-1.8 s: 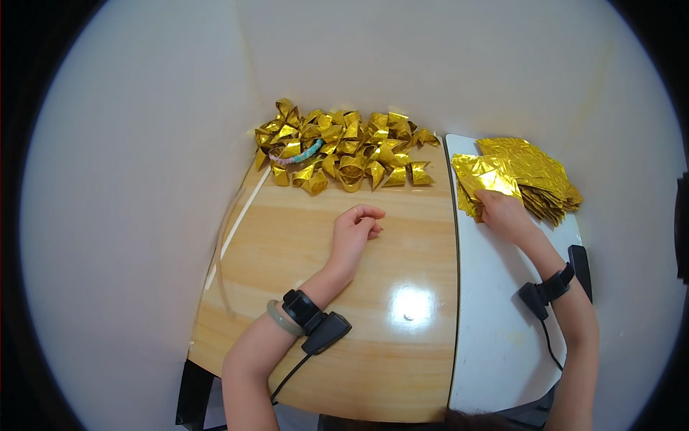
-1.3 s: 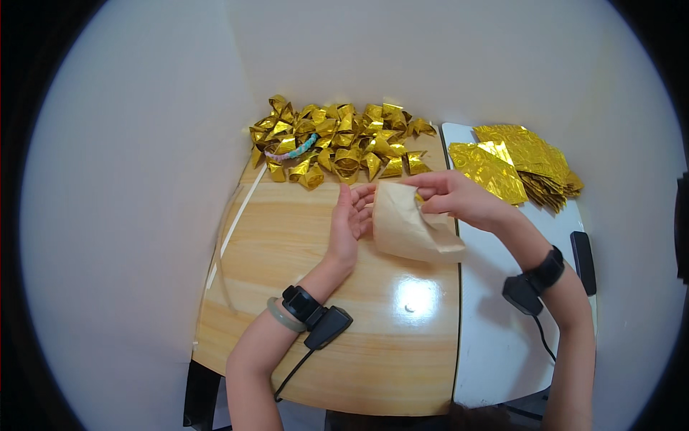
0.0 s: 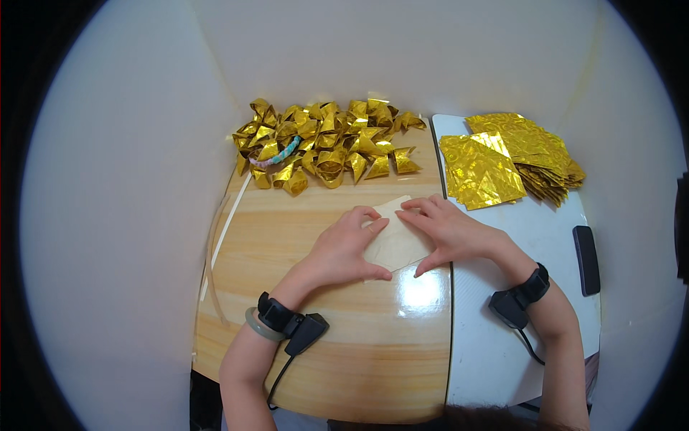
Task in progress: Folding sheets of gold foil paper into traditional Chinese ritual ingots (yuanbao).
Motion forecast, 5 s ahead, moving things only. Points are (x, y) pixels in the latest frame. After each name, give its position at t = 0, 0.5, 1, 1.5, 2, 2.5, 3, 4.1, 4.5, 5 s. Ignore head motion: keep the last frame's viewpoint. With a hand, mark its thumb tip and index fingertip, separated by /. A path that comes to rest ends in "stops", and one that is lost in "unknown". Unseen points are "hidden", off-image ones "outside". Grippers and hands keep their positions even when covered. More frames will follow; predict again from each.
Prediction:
gold foil paper sheet: (395, 237) (394, 235) (389, 217) (384, 220) (390, 217) (384, 226) (388, 228) (385, 226) (386, 225) (388, 239)
left hand: (386, 269)/(386, 221) (393, 271)/(386, 219) (380, 252)/(381, 225) (361, 215)/(360, 198) (366, 233)/(380, 222) (351, 220)/(356, 208) (374, 246)/(379, 240) (381, 248)/(378, 240) (382, 245)/(376, 237) (376, 242)/(376, 229)
right hand: (419, 274)/(401, 214) (415, 266)/(406, 206) (409, 242)/(402, 210) (413, 223)/(409, 192) (409, 237)/(405, 212) (409, 251)/(403, 226) (411, 250)/(407, 230) (403, 246)/(396, 225) (406, 231)/(404, 213) (406, 269)/(389, 258)

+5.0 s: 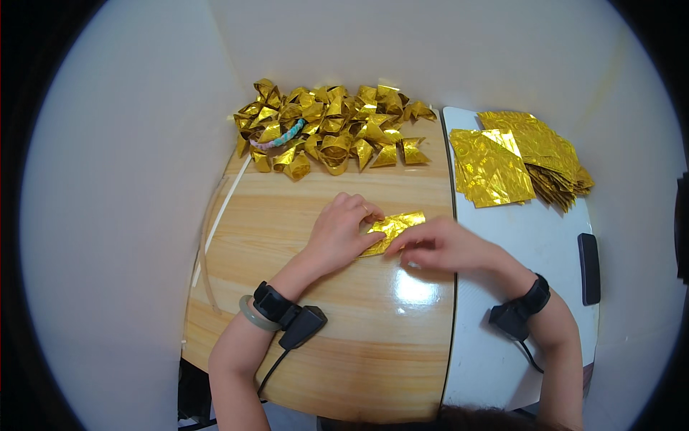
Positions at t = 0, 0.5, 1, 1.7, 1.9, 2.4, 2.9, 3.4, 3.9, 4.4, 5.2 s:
gold foil paper sheet: (392, 232) (394, 235) (391, 236) (394, 253) (396, 249) (397, 231) (394, 230) (389, 232) (394, 230) (387, 228) (391, 223)
left hand: (380, 234)/(380, 220) (371, 237)/(375, 223) (372, 247)/(380, 224) (370, 248)/(374, 232) (371, 247)/(381, 236) (368, 237)/(380, 230) (376, 251)/(383, 226) (363, 254)/(359, 235) (381, 250)/(378, 233) (372, 229)/(377, 222) (370, 229)/(375, 221)
right hand: (410, 264)/(392, 252) (430, 246)/(409, 222) (411, 228)/(412, 211) (413, 260)/(410, 227) (414, 260)/(412, 234) (429, 234)/(418, 229) (422, 232)/(409, 226) (425, 230)/(417, 221) (417, 241)/(414, 223) (405, 228)/(404, 215) (406, 227)/(406, 212)

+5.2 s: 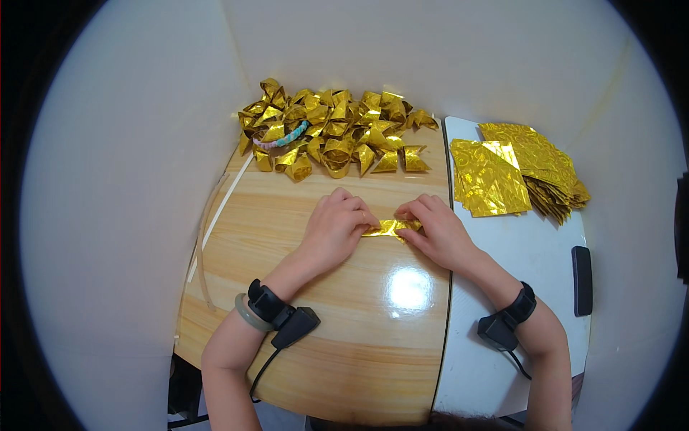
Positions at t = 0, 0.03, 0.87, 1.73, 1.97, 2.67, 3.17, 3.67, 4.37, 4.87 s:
left hand: (368, 233)/(373, 226) (366, 232)/(373, 226) (366, 233)/(377, 223) (371, 242)/(392, 233) (370, 248)/(389, 235) (374, 246)/(378, 224) (373, 243)/(378, 218) (368, 235)/(377, 230) (375, 247)/(379, 232) (369, 239)/(376, 226)
right hand: (403, 233)/(403, 218) (402, 233)/(403, 218) (404, 232)/(400, 223) (412, 235)/(418, 217) (417, 236)/(425, 221) (404, 237)/(401, 232) (400, 241)/(396, 230) (393, 263)/(393, 220) (399, 242)/(393, 218) (402, 235)/(391, 217)

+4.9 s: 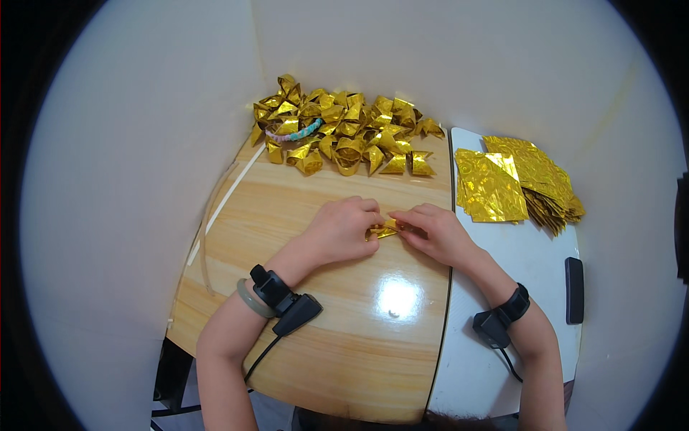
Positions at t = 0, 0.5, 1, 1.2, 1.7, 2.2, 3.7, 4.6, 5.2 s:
left hand: (372, 236)/(380, 224) (369, 232)/(381, 217) (369, 231)/(377, 219) (369, 232)/(377, 227) (367, 234)/(379, 231) (375, 243)/(380, 237) (380, 240)/(388, 237) (374, 234)/(380, 225) (375, 231)/(379, 227)
right hand: (404, 235)/(394, 217) (404, 232)/(393, 216) (401, 236)/(399, 229) (399, 235)/(402, 227) (399, 237)/(401, 231) (400, 233)/(400, 218) (402, 232)/(398, 205) (397, 246)/(393, 231) (395, 243)/(392, 227)

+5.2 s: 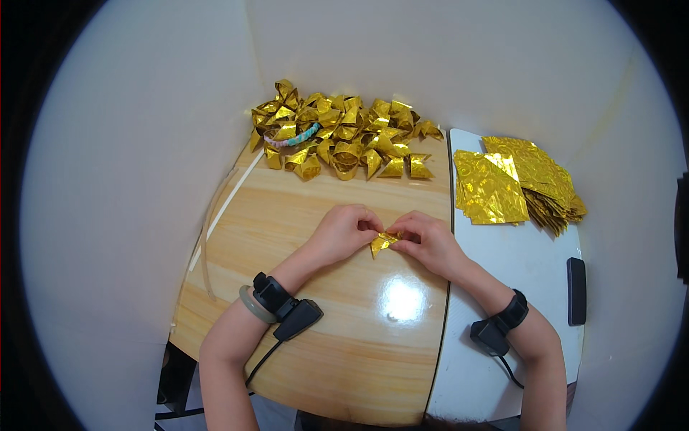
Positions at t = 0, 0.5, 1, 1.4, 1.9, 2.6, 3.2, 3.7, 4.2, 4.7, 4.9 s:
gold foil paper sheet: (383, 241) (387, 241) (386, 239) (388, 239) (382, 238) (389, 220) (394, 201) (409, 195) (396, 201) stops
left hand: (374, 235)/(377, 230) (373, 232)/(376, 229) (382, 245)/(379, 232) (379, 244)/(376, 230) (381, 247)/(376, 231) (383, 220)/(384, 219) (384, 200)/(390, 202) (390, 200)/(390, 183) (397, 207)/(394, 176) (399, 213)/(399, 180) (399, 213)/(400, 180)
right hand: (393, 247)/(391, 231) (401, 239)/(397, 228) (398, 246)/(394, 231) (404, 246)/(398, 239) (399, 246)/(399, 237) (396, 226)/(398, 225) (400, 202)/(395, 209) (412, 205)/(410, 182) (404, 229)/(404, 188) (405, 218)/(408, 185) (406, 219)/(409, 186)

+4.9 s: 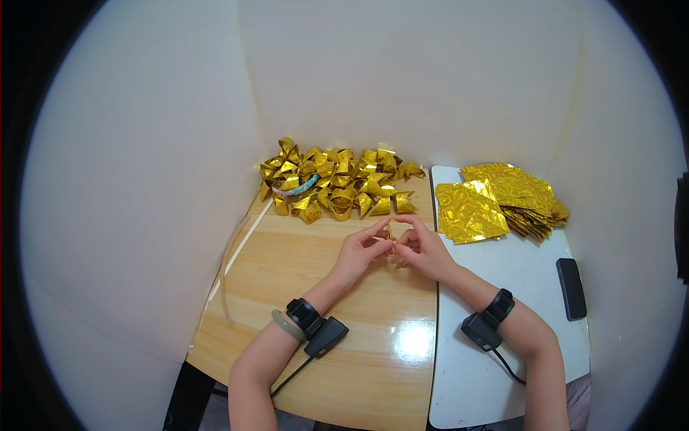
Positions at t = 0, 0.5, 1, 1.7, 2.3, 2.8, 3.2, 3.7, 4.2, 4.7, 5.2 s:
gold foil paper sheet: (391, 236) (392, 235) (395, 240) (401, 232) (391, 237) (398, 246) (394, 245) (390, 245) (392, 245) (390, 245) (396, 253)
left hand: (390, 244)/(389, 217) (390, 241)/(388, 214) (391, 251)/(401, 225) (394, 242)/(390, 220) (378, 232)/(383, 236) (388, 242)/(390, 250) (385, 237)/(391, 241) (388, 245)/(389, 238) (389, 247)/(390, 230) (376, 235)/(391, 235) (385, 241)/(394, 241)
right hand: (396, 248)/(396, 221) (396, 248)/(397, 219) (397, 254)/(397, 223) (403, 246)/(400, 214) (403, 240)/(396, 216) (403, 235)/(393, 242) (401, 236)/(391, 245) (402, 234)/(392, 242) (407, 229)/(394, 239) (403, 239)/(391, 241) (401, 238)/(393, 243)

